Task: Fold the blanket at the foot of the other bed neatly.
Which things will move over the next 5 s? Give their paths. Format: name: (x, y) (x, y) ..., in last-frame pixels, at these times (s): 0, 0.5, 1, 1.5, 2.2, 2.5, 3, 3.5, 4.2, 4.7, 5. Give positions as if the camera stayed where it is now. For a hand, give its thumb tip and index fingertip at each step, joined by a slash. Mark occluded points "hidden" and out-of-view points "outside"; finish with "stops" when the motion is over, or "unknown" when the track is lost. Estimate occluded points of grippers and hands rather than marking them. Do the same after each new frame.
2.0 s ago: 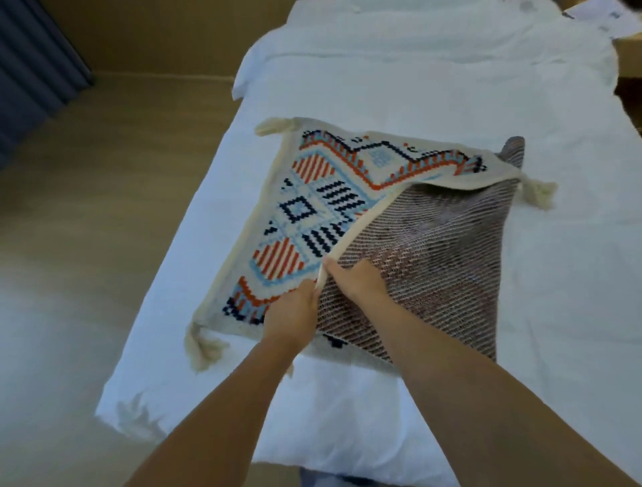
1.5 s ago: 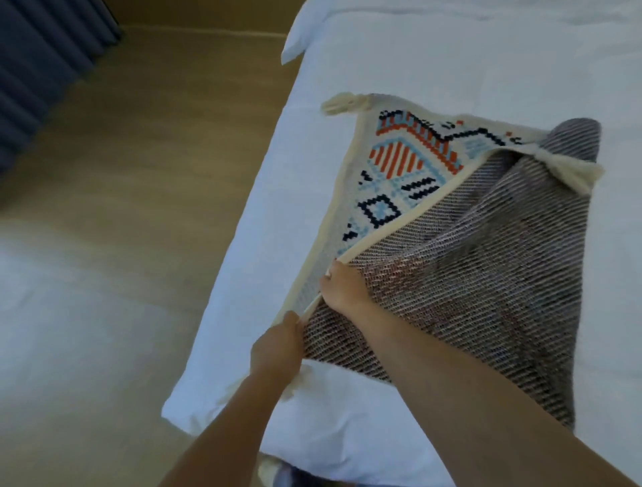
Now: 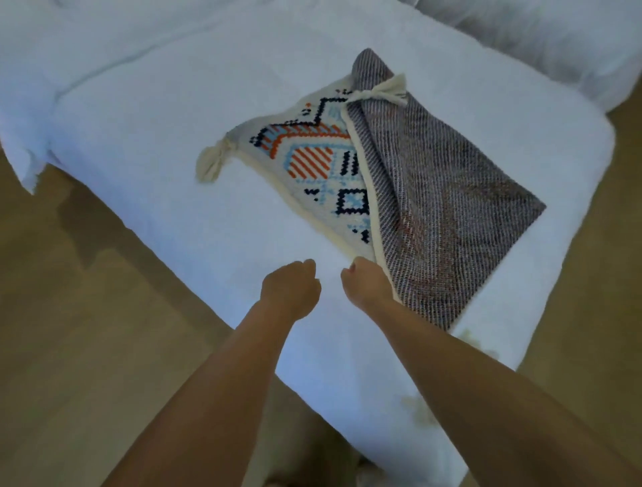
patterned knit blanket with tassels: (401, 191) (401, 191) (397, 192) (390, 197) (385, 169) (383, 175) (387, 188) (379, 183) (384, 192) (389, 181) (385, 175)
left hand: (314, 270)/(310, 266) (320, 159)/(317, 165) (340, 107)/(338, 105) (348, 101)/(353, 97) (237, 106)/(243, 110) (229, 131)/(231, 134) (302, 195)/(314, 189) (354, 240)/(360, 238) (313, 205)/(313, 200) (251, 146)/(253, 141) (228, 154)/(228, 141)
right hand: (349, 266)/(353, 271) (344, 187)/(344, 192) (349, 131)/(353, 134) (354, 137)/(355, 138) (263, 138)/(269, 145) (261, 168)/(263, 172) (344, 224)/(349, 222) (390, 278)/(389, 275) (343, 230)/(349, 233) (265, 160)/(270, 163) (250, 154)/(256, 156)

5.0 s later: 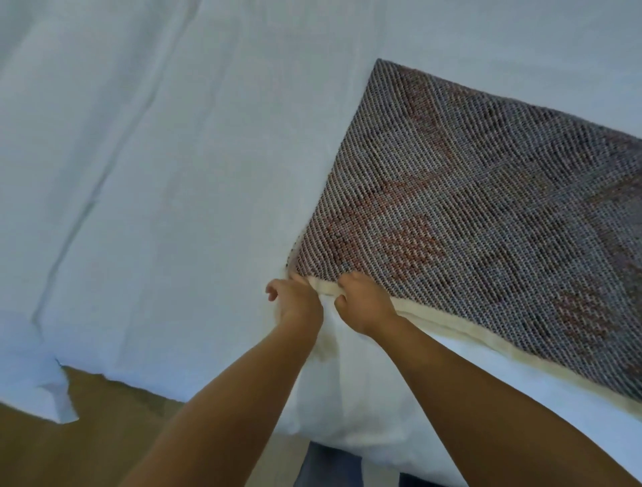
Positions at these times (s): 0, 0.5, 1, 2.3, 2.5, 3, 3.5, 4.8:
patterned knit blanket with tassels: (507, 221) (514, 228) (522, 222) (539, 217) (488, 199) (427, 178) (412, 177) (415, 178)
left hand: (306, 299)/(290, 275) (430, 291)/(423, 265) outside (583, 141)/(577, 132) (479, 111)/(499, 101) (398, 97)/(400, 94) (347, 123)/(366, 100) (373, 143)/(367, 121)
right hand: (340, 291)/(341, 281) (451, 299)/(450, 296) outside (559, 269)/(559, 267) (442, 231)/(445, 226) (338, 193)/(348, 187) (305, 208)/(319, 203) (383, 169)/(386, 178)

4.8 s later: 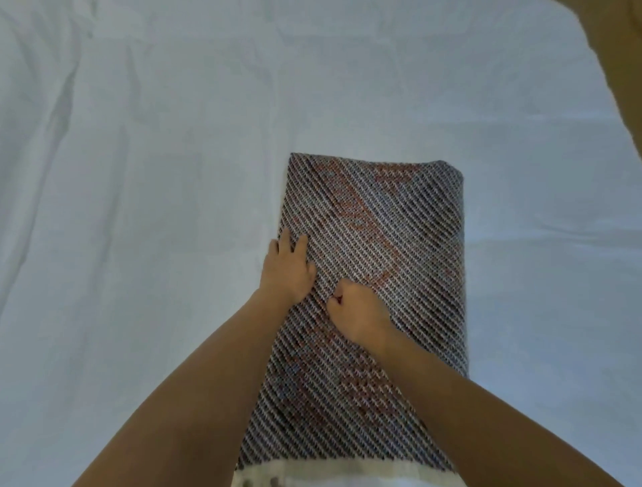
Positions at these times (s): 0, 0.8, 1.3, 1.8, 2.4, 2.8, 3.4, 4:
patterned knit blanket with tassels: (369, 296) (369, 277) (369, 314) (361, 356) (363, 378) (363, 370) stops
left hand: (312, 257)/(301, 229) (331, 191)/(319, 168) (327, 209)/(306, 195) (265, 388)/(278, 359) (307, 480)/(294, 438) (342, 373)/(332, 329) (336, 357)/(302, 311) (327, 434)/(299, 390)
right hand: (331, 293)/(337, 300) (405, 199)/(433, 179) (446, 225)/(463, 218) (458, 432)/(449, 378) outside/(455, 480) (352, 383)/(362, 342) (392, 359)/(414, 322) (398, 439)/(413, 393)

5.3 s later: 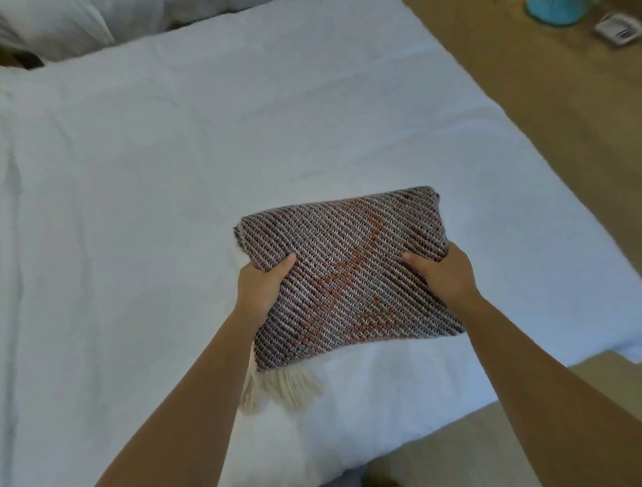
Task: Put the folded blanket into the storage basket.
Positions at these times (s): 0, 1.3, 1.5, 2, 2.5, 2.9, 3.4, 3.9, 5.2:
patterned knit blanket with tassels: (348, 273) outside hidden hidden hidden hidden outside outside outside

